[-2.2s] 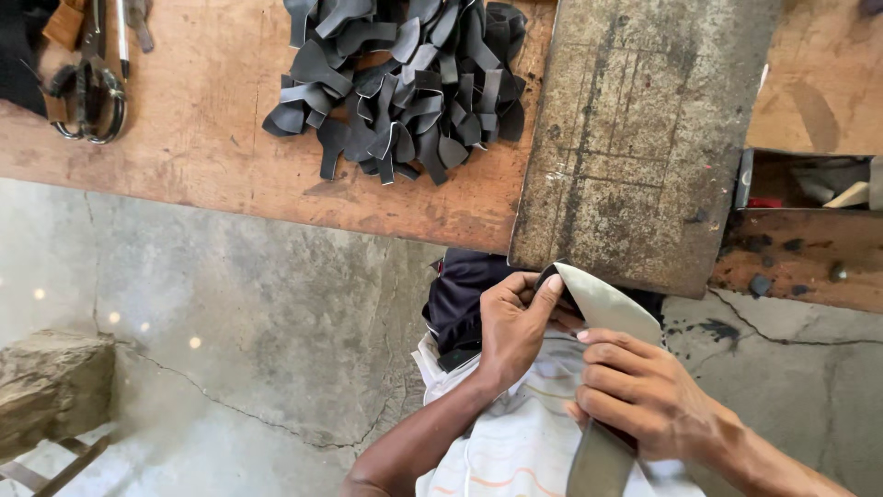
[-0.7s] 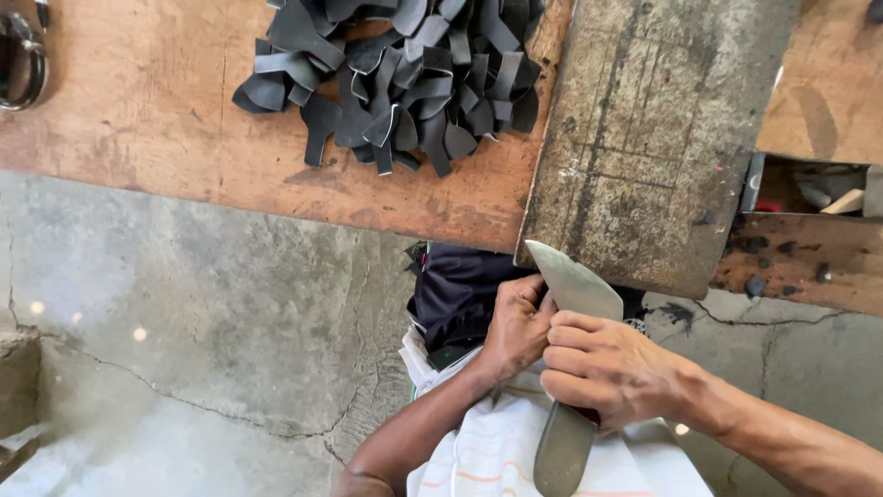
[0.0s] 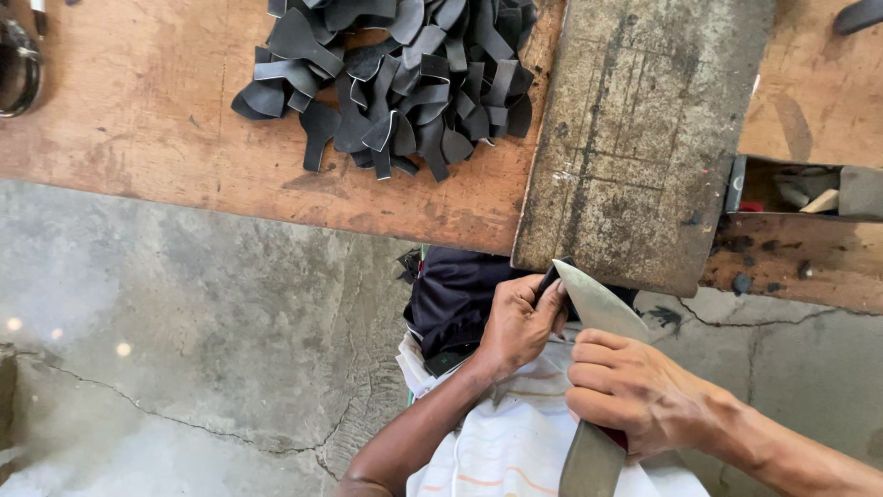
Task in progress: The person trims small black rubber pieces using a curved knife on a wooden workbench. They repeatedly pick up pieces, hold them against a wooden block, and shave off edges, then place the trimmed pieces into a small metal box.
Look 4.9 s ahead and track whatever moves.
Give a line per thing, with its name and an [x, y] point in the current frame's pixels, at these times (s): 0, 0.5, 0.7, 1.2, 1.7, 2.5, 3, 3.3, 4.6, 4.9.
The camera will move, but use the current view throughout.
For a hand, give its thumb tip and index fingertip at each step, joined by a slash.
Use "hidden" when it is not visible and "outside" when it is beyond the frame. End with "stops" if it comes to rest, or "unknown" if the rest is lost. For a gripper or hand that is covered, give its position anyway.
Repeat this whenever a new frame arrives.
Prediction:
curved knife with red grip: [610, 345] [581, 335] [604, 344] [588, 335] [593, 337] [588, 291] [617, 357] [611, 345] [603, 332] [550, 285]
black paddle-shaped rubber piece: [549, 279] [548, 279] [547, 279] [537, 287] [543, 275] [555, 278] [563, 281] [562, 276] [549, 303] [555, 300]
left hand: [564, 281]/[562, 314] [560, 293]/[570, 303] [563, 283]/[570, 309] [554, 288]/[558, 309] [556, 274]/[563, 302] [573, 304]/[572, 310] [573, 285]/[584, 313] [572, 280]/[566, 302] [564, 300]/[565, 313] [558, 330]/[534, 294]
right hand: [597, 438]/[594, 407] [575, 409]/[566, 385] [596, 425]/[585, 397] [584, 405]/[572, 383] [572, 409]/[570, 387] [582, 373]/[563, 343] [605, 449]/[600, 414] [603, 442]/[591, 404] [623, 427]/[597, 391] [556, 359]/[547, 338]

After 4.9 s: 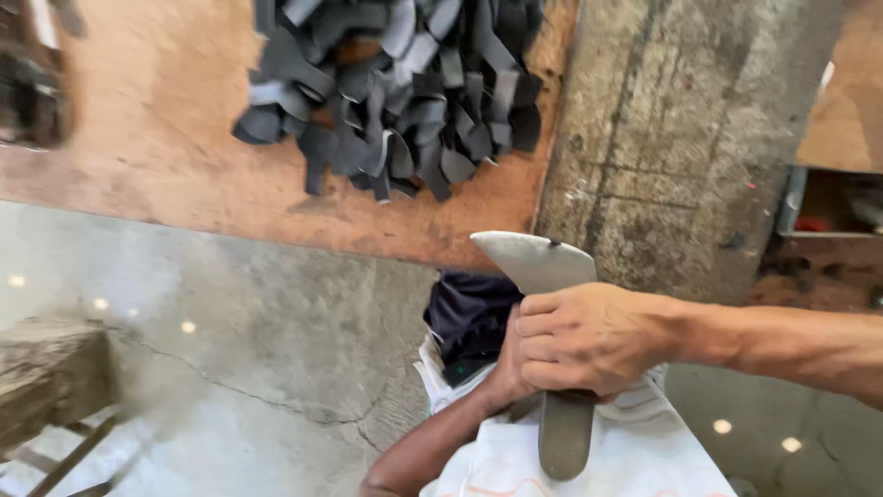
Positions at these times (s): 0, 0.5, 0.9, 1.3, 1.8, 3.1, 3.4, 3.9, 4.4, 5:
curved knife with red grip: [563, 306] [727, 289] [713, 244] [712, 241] [705, 239] [700, 228] [699, 228] [709, 227] stops
black paddle-shaped rubber piece: [573, 314] [583, 313] [599, 275] [650, 177] [639, 174] hidden hidden outside outside outside
left hand: [576, 344]/[552, 304] [576, 314]/[578, 336] [601, 292]/[603, 280] [618, 196]/[645, 157] [638, 195]/[644, 160] outside outside outside outside outside
right hand: [567, 386]/[556, 365] [651, 333]/[669, 329] [646, 300]/[650, 280] [628, 291]/[643, 277] [629, 293]/[635, 277] [616, 282]/[636, 264] [612, 284]/[635, 265] [611, 277]/[644, 262] [619, 273]/[643, 258] [626, 275]/[643, 260]

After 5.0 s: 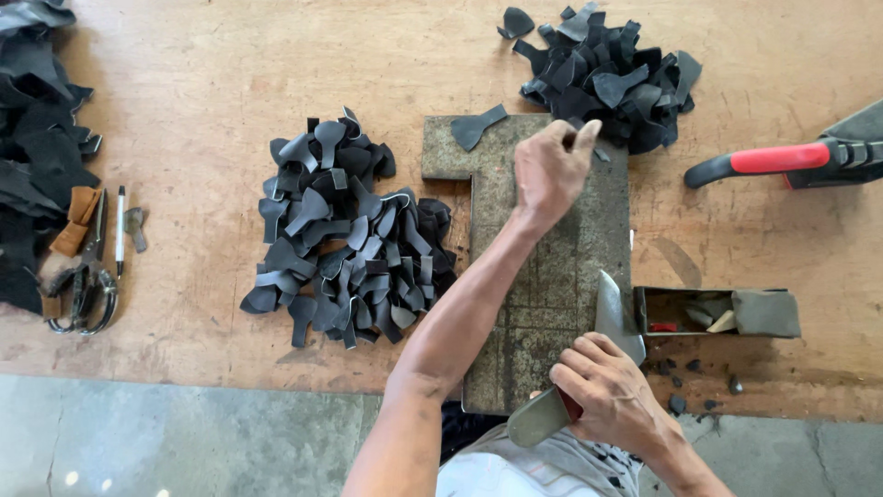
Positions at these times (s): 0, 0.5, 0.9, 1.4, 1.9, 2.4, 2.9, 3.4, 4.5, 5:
curved knife with red grip: [606, 349] [610, 345] [609, 338] [613, 338] [611, 342] [608, 348] [614, 361] [765, 424] [728, 368] [796, 349]
black paddle-shaped rubber piece: [585, 141] [576, 147] [568, 152] stops
black paddle-shaped rubber piece: hidden hidden hidden [443, 277] [504, 330] [506, 301] [526, 289] [559, 308] [577, 295] [573, 289]
left hand: [597, 111]/[582, 141] [571, 133]/[559, 113] [494, 255]/[486, 233] [448, 270]/[441, 257] [512, 282]/[495, 299] [547, 298]/[516, 289] [526, 309]/[515, 263] [561, 324]/[556, 308] [586, 321]/[595, 306] [579, 313]/[590, 296]
right hand: [556, 397]/[563, 383] [574, 405]/[558, 372] [569, 404]/[559, 365] [571, 402]/[563, 361] [573, 405]/[565, 366] [566, 415]/[559, 372] [573, 418]/[565, 388] [682, 451]/[710, 457] [672, 419]/[677, 395] [732, 366]/[766, 348]

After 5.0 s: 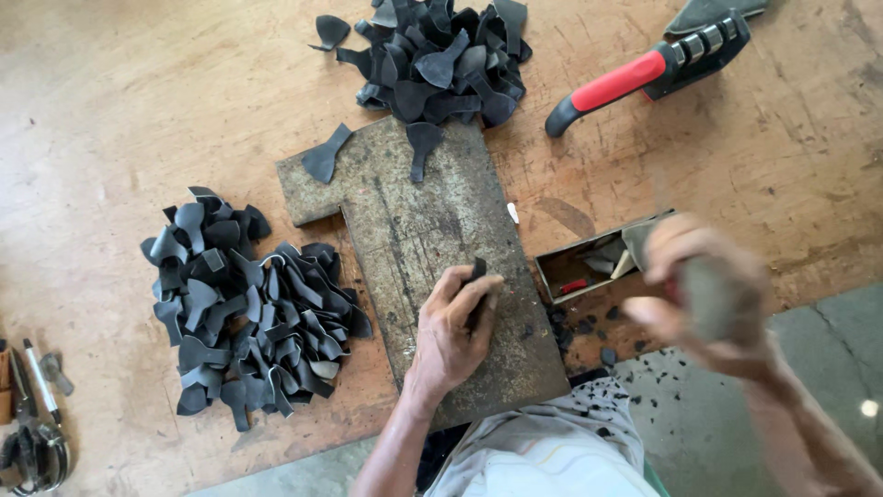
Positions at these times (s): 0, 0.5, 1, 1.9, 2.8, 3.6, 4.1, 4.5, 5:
curved knife with red grip: [683, 269] [729, 309] [710, 237] [540, 477] [545, 484] [554, 467] [556, 468] [550, 466] [506, 422]
black paddle-shaped rubber piece: [477, 275] [478, 295] [493, 323] [490, 389] [493, 379] [496, 388] stops
left hand: [491, 296]/[494, 276] [490, 298]/[485, 287] [489, 327]/[490, 321] [484, 403]/[495, 405] [492, 388]/[519, 396] [497, 393]/[518, 405] [496, 402]/[516, 418] [501, 403]/[518, 425] [513, 401]/[527, 401]
right hand: [634, 304]/[655, 278] [872, 285]/[817, 324] [726, 196]/[724, 209] outside outside outside outside outside [497, 494]/[497, 484]

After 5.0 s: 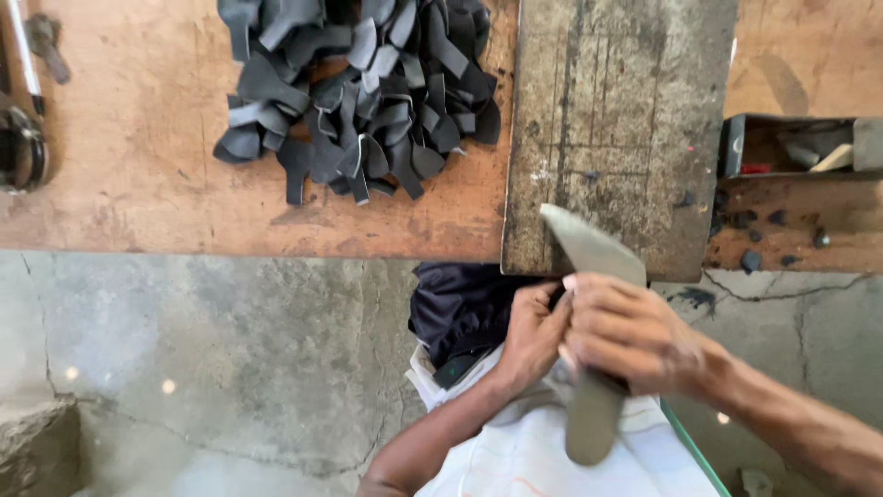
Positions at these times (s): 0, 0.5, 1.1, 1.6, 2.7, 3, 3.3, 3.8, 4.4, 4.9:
curved knife with red grip: [608, 293] [637, 358] [627, 356] [632, 341] [636, 361] [624, 354] [605, 334] [640, 353] [596, 324] [635, 352]
left hand: [578, 291]/[591, 296] [585, 281]/[595, 298] [580, 285]/[586, 297] [589, 288]/[602, 302] [586, 274]/[596, 295] [584, 287]/[591, 296] [580, 289]/[595, 292] [589, 278]/[595, 301] [580, 291]/[591, 297] [585, 274]/[594, 305]
right hand: [567, 361]/[575, 350] [597, 429]/[617, 415] [610, 435]/[598, 410] [617, 428]/[610, 403] [635, 456]/[611, 419] [627, 448]/[603, 410] [600, 420]/[585, 390] [632, 445]/[620, 411] [587, 403]/[576, 379] [623, 443]/[617, 411]

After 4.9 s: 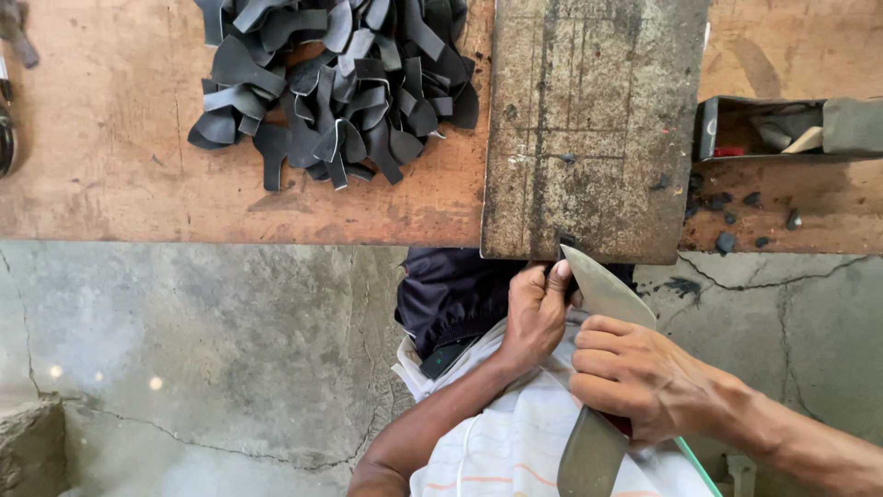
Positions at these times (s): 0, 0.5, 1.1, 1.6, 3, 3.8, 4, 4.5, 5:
curved knife with red grip: [615, 335] [590, 319] [589, 291] [635, 302] [599, 272] [618, 342] [599, 331] [558, 298] [594, 323]
black paddle-shaped rubber piece: [566, 253] hidden hidden [580, 267] hidden [582, 253] [585, 255] hidden hidden
left hand: [568, 261]/[577, 292] [569, 289]/[565, 298] [576, 286]/[573, 302] [575, 285]/[591, 306] [580, 291]/[575, 301] [577, 269]/[580, 298] [575, 280]/[580, 295] [581, 303]/[580, 310] [579, 294]/[580, 305]
right hand: [604, 426]/[596, 393] [585, 403]/[568, 374] [581, 374]/[567, 342] [607, 383]/[611, 364] [571, 347]/[566, 326] [616, 438]/[599, 401] [598, 423]/[579, 387] [557, 382]/[533, 351] [595, 409]/[576, 375]

